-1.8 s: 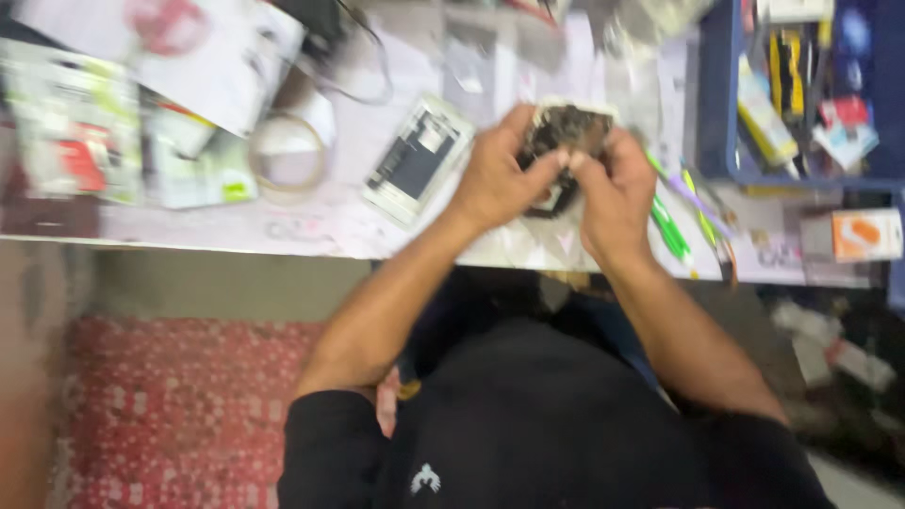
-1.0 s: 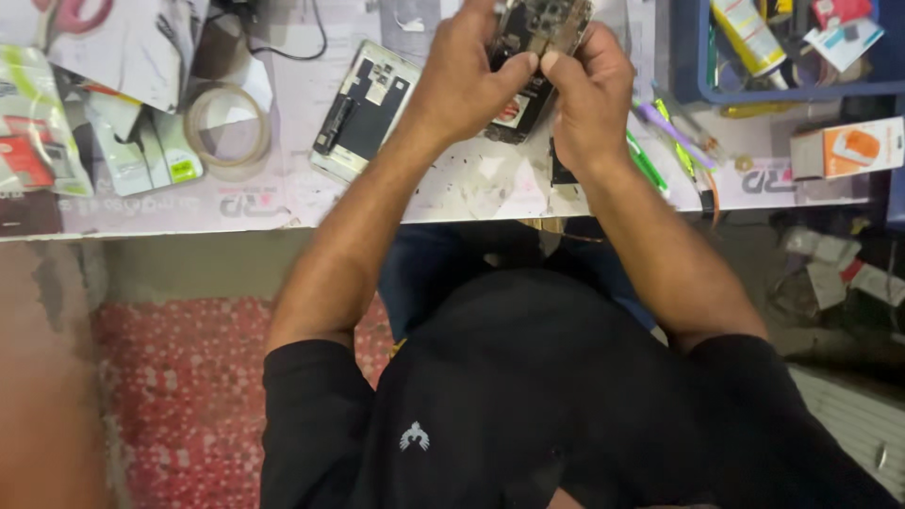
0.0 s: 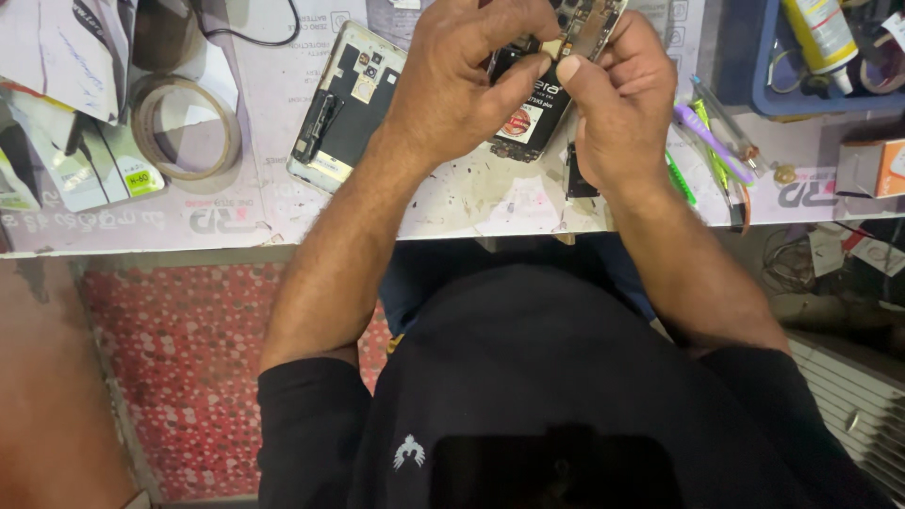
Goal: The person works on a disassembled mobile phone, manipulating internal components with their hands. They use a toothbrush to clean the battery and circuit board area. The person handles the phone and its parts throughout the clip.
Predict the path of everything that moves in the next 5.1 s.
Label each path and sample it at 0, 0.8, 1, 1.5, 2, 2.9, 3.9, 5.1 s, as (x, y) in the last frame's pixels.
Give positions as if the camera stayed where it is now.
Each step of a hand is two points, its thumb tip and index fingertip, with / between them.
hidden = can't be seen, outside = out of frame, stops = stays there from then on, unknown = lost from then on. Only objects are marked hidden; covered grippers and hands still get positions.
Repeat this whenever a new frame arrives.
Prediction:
opened phone with black battery and exposed circuit board: (552, 71) (601, 82) (610, 89) (626, 93) (634, 95) (629, 81) (622, 67) (615, 54)
left hand: (542, 63)/(551, 31) (596, 64)/(605, 48) (607, 69)/(617, 58) (620, 75)/(635, 65) (626, 81)/(645, 74) (629, 64)/(643, 52) (614, 66)/(630, 41) (617, 37)/(622, 20)
right hand: (570, 66)/(581, 36) (636, 68)/(629, 39) (644, 74)/(638, 42) (653, 82)/(653, 42) (658, 86)/(663, 43) (646, 79)/(655, 34) (636, 66)/(644, 18) (635, 61)/(637, 10)

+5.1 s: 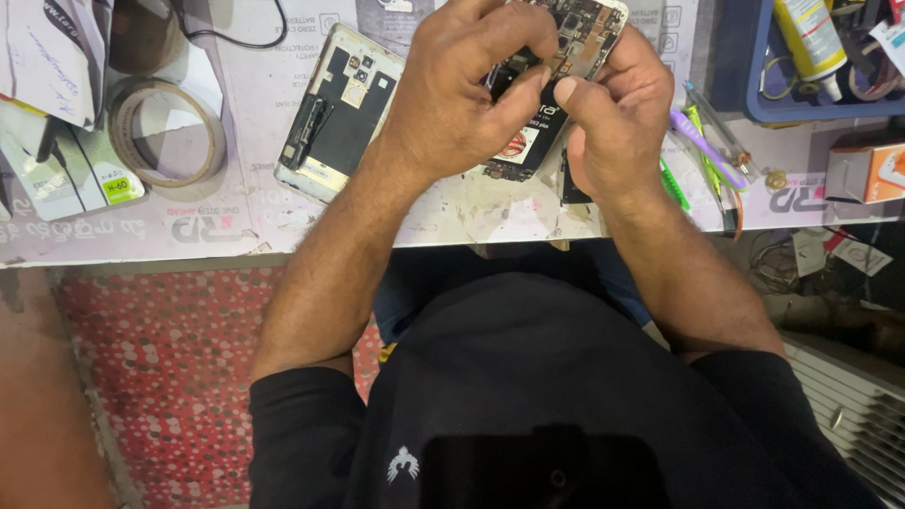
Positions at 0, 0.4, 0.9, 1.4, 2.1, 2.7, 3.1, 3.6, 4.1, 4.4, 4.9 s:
opened phone with black battery and exposed circuit board: (546, 85) (545, 80) (542, 77) (542, 73) (541, 70) (540, 65) (544, 67) stops
left hand: (544, 70)/(544, 56) (544, 64)/(544, 53) (541, 62)/(537, 48) (536, 68)/(531, 55) (547, 63)/(518, 57) (533, 43)/(530, 39) (550, 42)/(542, 40) (559, 44)/(543, 43) (553, 43)/(543, 45) (549, 45)/(540, 44) (561, 41)/(547, 35)
right hand: (568, 90)/(567, 41) (574, 91)/(571, 29) (570, 87)/(568, 29) (569, 84)/(569, 27) (568, 83)/(564, 16) (582, 52)/(569, 20) (588, 41)/(573, 10) (584, 45)/(576, 16) (584, 47)/(577, 24) (594, 59)/(579, 24) (591, 57)/(582, 23)

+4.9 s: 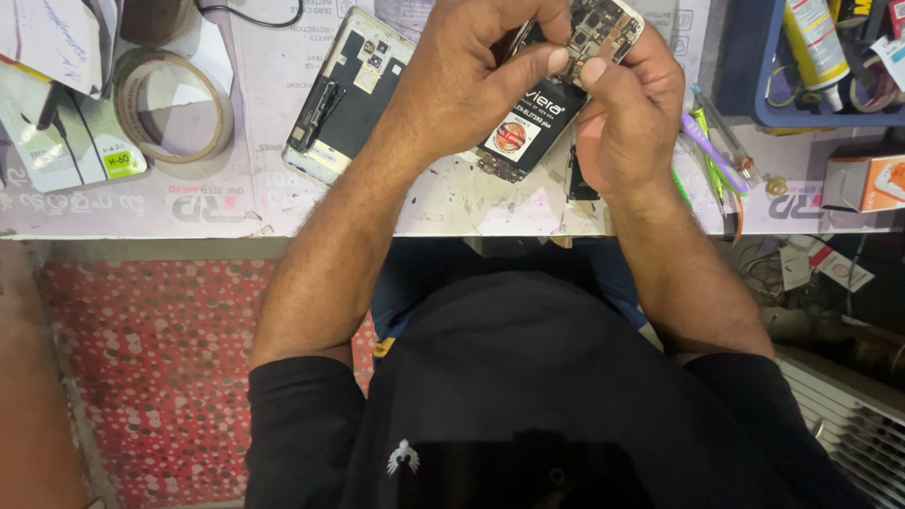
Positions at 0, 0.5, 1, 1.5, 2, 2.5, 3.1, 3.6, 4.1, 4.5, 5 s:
opened phone with black battery and exposed circuit board: (553, 82) (551, 81) (550, 70) (556, 63) (556, 54) (540, 49) (543, 56) (537, 62) (536, 63) (538, 58) (534, 75)
left hand: (568, 55)/(554, 49) (557, 45)/(552, 38) (552, 28)/(556, 15) (551, 23)/(562, 16) (545, 21)/(554, 5) (533, 10)/(534, 21) (532, 21)/(548, 19) (528, 25)/(543, 24) (548, 26)/(540, 26) (544, 25)/(530, 18) (542, 35)/(530, 33)
right hand: (595, 72)/(588, 38) (604, 61)/(641, 19) (577, 66)/(585, 48) (585, 58)/(594, 59) (586, 33)/(597, 42) (558, 56)/(549, 38) (575, 52)/(581, 52) (563, 34)/(568, 27) (554, 38)/(567, 27) (597, 32)/(612, 7) (570, 63)/(576, 20)

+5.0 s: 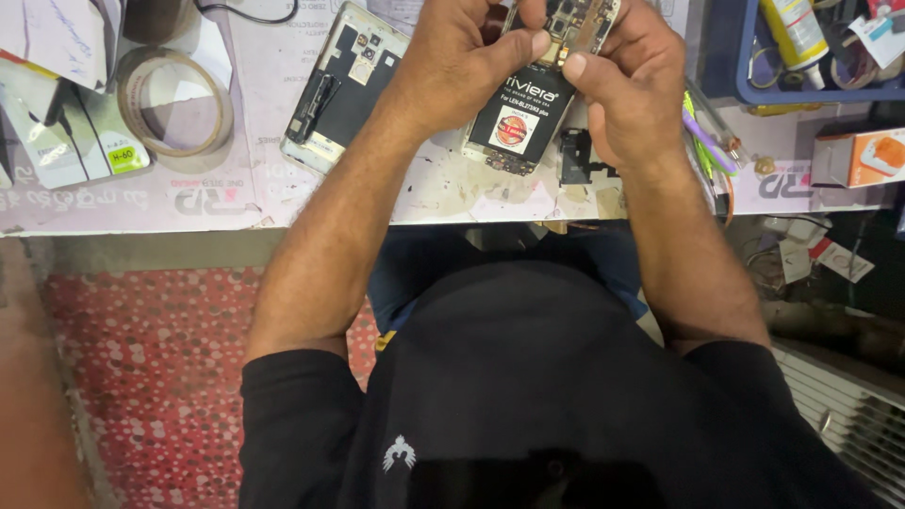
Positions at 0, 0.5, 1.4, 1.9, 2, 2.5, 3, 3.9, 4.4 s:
left hand: (546, 37)/(534, 35) (549, 37)/(542, 32) (549, 48)/(543, 42) (550, 50)/(545, 43) (549, 49)/(545, 45) (544, 51)/(553, 57) (531, 55)/(558, 51) (531, 64)/(551, 60) (534, 66)/(548, 59)
right hand: (573, 62)/(578, 21) (576, 71)/(572, 30) (575, 75)/(572, 38) (574, 74)/(571, 30) (574, 75)/(571, 28) (584, 70)/(575, 24) (582, 72)/(579, 50) (577, 75)/(574, 42) (573, 74)/(575, 28)

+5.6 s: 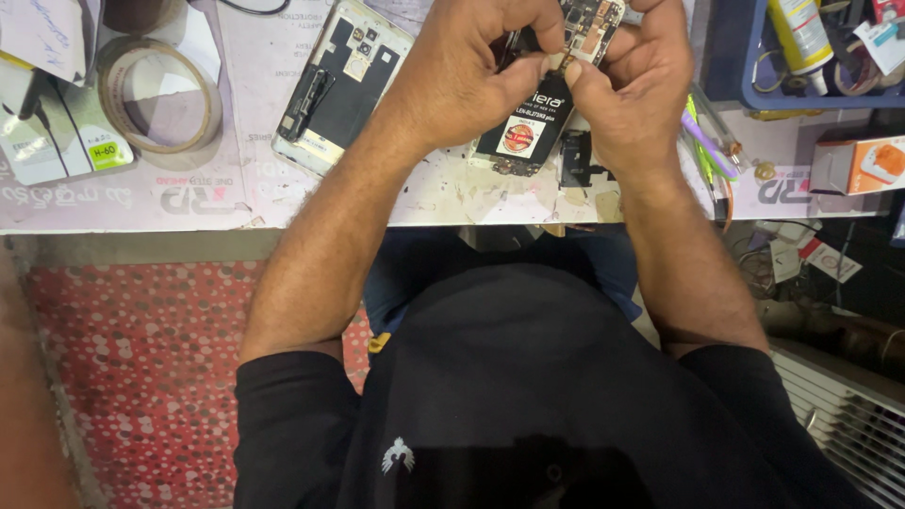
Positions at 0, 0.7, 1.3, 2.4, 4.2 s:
opened phone with black battery and exposed circuit board: (546, 76) (552, 68) (550, 73) (563, 32) (563, 32)
left hand: (541, 61)/(545, 58) (538, 62)/(544, 53) (532, 54)/(539, 51) (547, 34)/outside (552, 41)/outside
right hand: (571, 65)/outside (568, 54)/outside (591, 72)/outside (584, 21)/outside outside

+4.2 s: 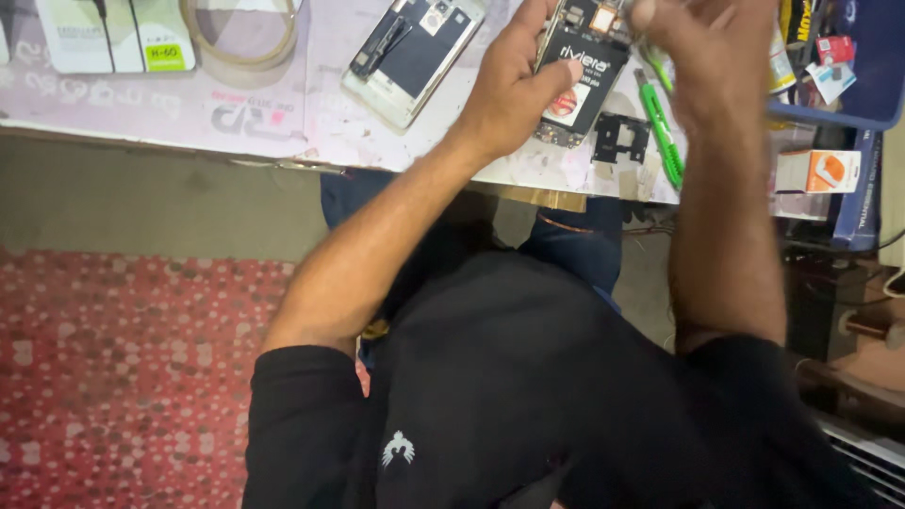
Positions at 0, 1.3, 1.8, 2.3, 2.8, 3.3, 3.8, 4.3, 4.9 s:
opened phone with black battery and exposed circuit board: (581, 65) (579, 65) (586, 81) (561, 112) (541, 94) (542, 93) (541, 89) (547, 96) (547, 96)
black plastic motherboard cover: (621, 140) (621, 140) (621, 140) (621, 140) (625, 144) (660, 106) (603, 53) stops
left hand: (571, 71)/outside (573, 71)/(561, 25) (584, 77)/(564, 16) (564, 101)/(550, 107) (538, 94)/(549, 60) (541, 64)/(554, 53) (542, 57)/(552, 42) (540, 55)/(557, 47) (539, 63)/(553, 35)
right hand: (642, 32)/outside outside unknown

